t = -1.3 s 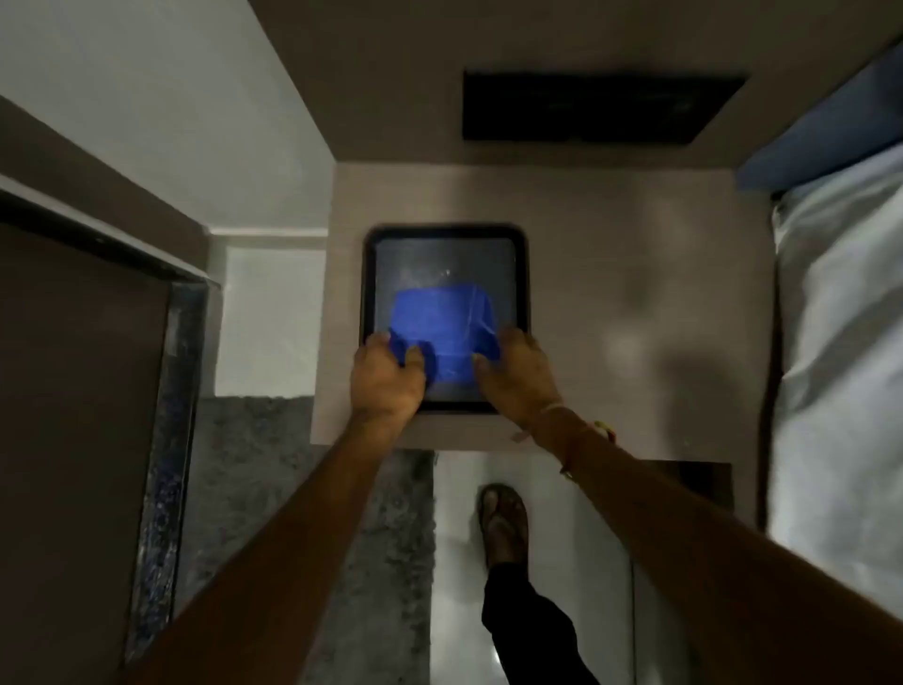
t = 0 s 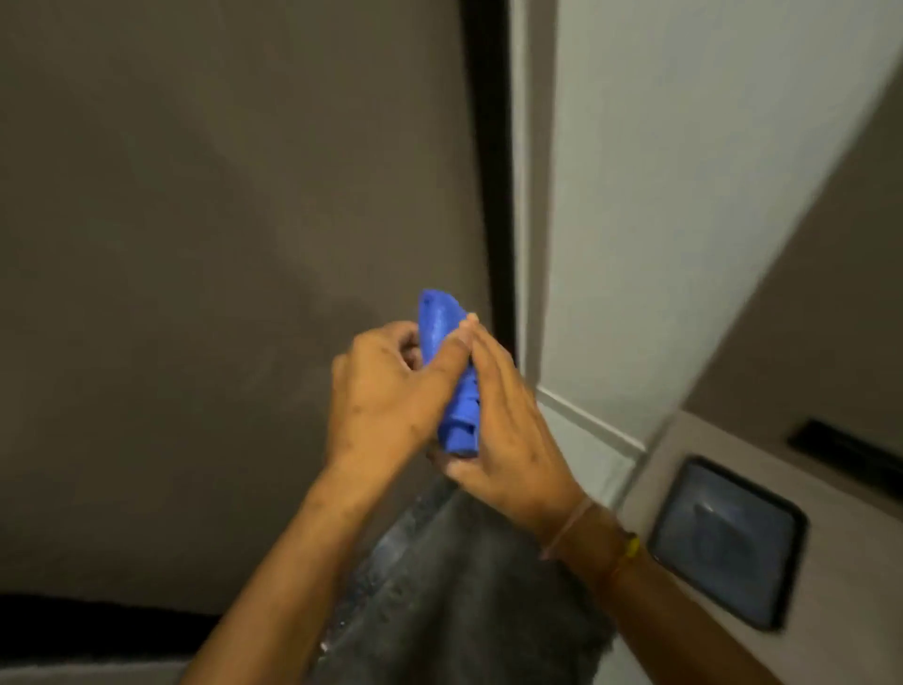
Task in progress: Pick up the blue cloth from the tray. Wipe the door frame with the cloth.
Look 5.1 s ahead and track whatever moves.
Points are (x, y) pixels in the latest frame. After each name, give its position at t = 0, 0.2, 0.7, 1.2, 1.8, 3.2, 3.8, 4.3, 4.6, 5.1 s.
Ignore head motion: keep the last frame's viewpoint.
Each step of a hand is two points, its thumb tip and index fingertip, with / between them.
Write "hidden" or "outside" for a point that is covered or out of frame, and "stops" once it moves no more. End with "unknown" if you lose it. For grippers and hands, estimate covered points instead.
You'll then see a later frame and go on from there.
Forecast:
blue microfiber cloth: (451, 370) outside hidden hidden hidden hidden hidden hidden hidden hidden
left hand: (474, 327)/(457, 354) outside unknown
right hand: (425, 446)/(467, 325) (33, 363)/(8, 218) unknown

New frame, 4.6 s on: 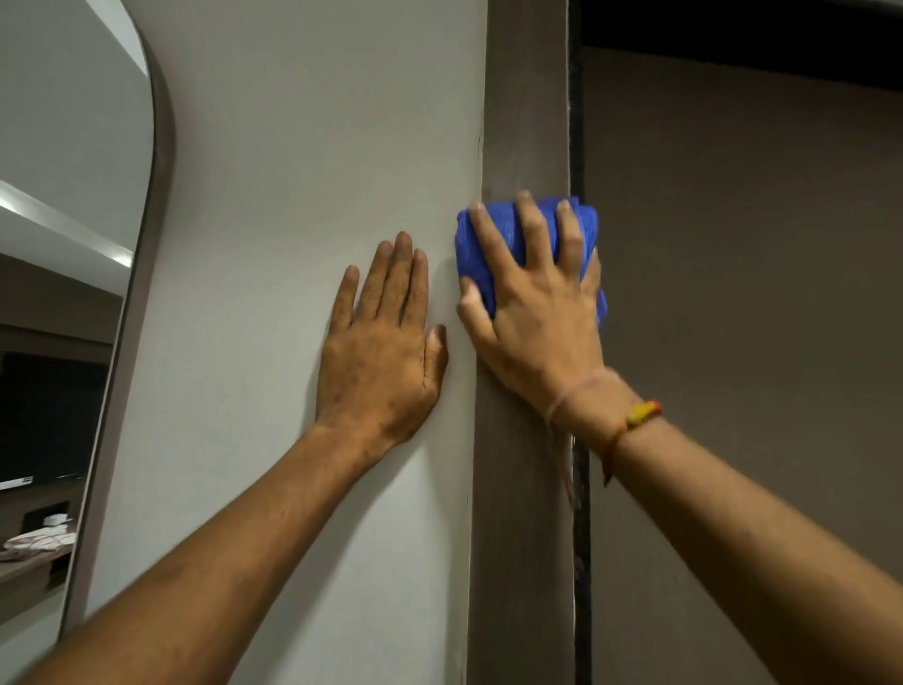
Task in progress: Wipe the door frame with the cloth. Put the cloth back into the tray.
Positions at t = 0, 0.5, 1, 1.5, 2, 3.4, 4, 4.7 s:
blue microfiber cloth: (528, 263) (530, 275) (530, 323) (529, 355) (524, 374) (523, 348) hidden hidden
left hand: (439, 320)/(414, 244) (440, 321)/(415, 246) (438, 326)/(416, 249) (433, 329)/(415, 253) (421, 348)/(403, 269) (414, 362)/(399, 287) unknown
right hand: (460, 284)/(481, 205) (456, 297)/(481, 216) (459, 348)/(482, 264) (456, 383)/(480, 297) (454, 406)/(474, 323) (449, 379)/(474, 292) unknown

